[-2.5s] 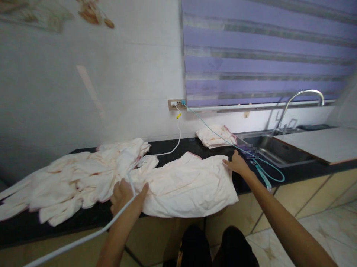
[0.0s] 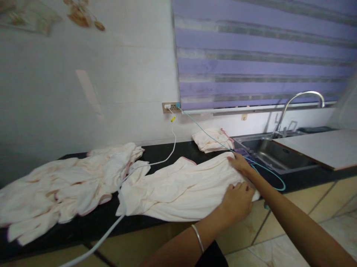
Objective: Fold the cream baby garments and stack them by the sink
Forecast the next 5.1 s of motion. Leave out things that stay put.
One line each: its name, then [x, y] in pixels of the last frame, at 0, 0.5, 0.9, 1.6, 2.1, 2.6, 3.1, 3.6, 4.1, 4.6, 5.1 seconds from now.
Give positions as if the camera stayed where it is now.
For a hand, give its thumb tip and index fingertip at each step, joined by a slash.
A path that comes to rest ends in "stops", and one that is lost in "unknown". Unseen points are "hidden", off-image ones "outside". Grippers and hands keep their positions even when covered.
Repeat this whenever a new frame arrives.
cream pants with pink trim: [192, 189] [220, 184] [233, 182] [222, 183] [217, 186] [216, 185] [215, 188] stops
left hand: [253, 202]/[252, 194] [286, 192]/[280, 186] [232, 189]/[230, 175] [165, 189]/[166, 183] [164, 187]/[163, 186] [165, 186]/[164, 183] [144, 181]/[139, 181] [162, 192]/[150, 196] [150, 184]/[154, 171] unknown
right hand: [228, 158]/[226, 158] [253, 151]/[253, 150] [263, 155]/[271, 152] [209, 171]/[209, 170] [213, 169]/[213, 171] [212, 169]/[213, 171] [213, 168]/[212, 168] [215, 169]/[213, 167] [205, 178]/[205, 174] [206, 176]/[206, 172] [210, 167]/[210, 168]

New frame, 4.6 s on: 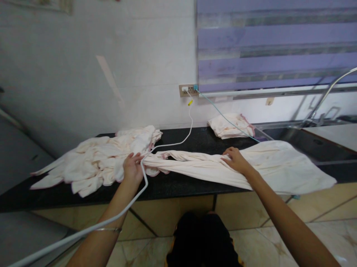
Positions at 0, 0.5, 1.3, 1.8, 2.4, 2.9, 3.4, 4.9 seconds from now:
right hand: [222, 160]/[222, 156] [227, 152]/[227, 153] [221, 150]/[218, 147] [238, 153]/[236, 155] [238, 152]/[236, 154] [236, 157]/[233, 154] [236, 155]/[233, 150] [238, 157]/[237, 150]

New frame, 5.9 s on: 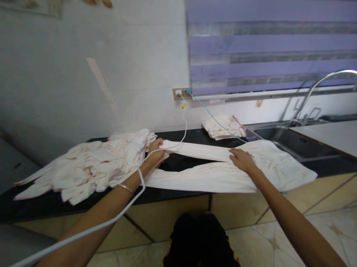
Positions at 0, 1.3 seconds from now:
left hand: [167, 151]/[168, 149] [139, 157]/[135, 155]

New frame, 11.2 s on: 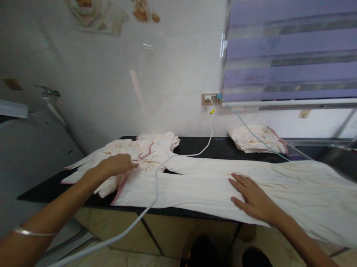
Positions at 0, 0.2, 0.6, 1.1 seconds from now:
left hand: [143, 160]/[130, 164] [155, 146]/[146, 150] [151, 139]/[145, 140] [140, 145]/[138, 141]

